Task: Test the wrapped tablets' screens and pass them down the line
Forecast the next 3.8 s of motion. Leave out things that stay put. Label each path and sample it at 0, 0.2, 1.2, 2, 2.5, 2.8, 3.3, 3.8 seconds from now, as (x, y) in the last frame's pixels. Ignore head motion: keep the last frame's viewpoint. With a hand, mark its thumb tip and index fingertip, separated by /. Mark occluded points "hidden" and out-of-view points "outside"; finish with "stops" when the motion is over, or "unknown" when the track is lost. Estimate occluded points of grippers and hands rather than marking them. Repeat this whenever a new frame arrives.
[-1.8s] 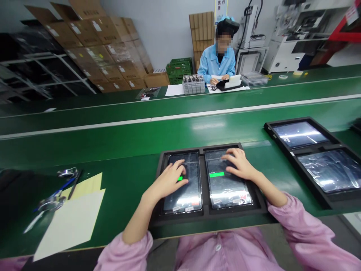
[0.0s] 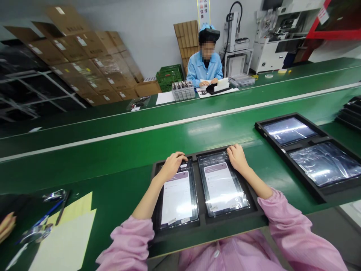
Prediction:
left hand: (181, 157)/(186, 161) (187, 157)/(191, 159) (177, 161)/(182, 158) (180, 163)/(186, 160) (182, 160)/(188, 161) (186, 169)/(189, 160) (186, 188)/(190, 160) (190, 177)/(191, 172)
right hand: (227, 148)/(225, 152) (223, 149)/(226, 153) (214, 157)/(220, 150) (214, 156)/(224, 151) (228, 153)/(224, 151) (229, 169)/(224, 168) (232, 174)/(226, 178) (240, 167)/(234, 164)

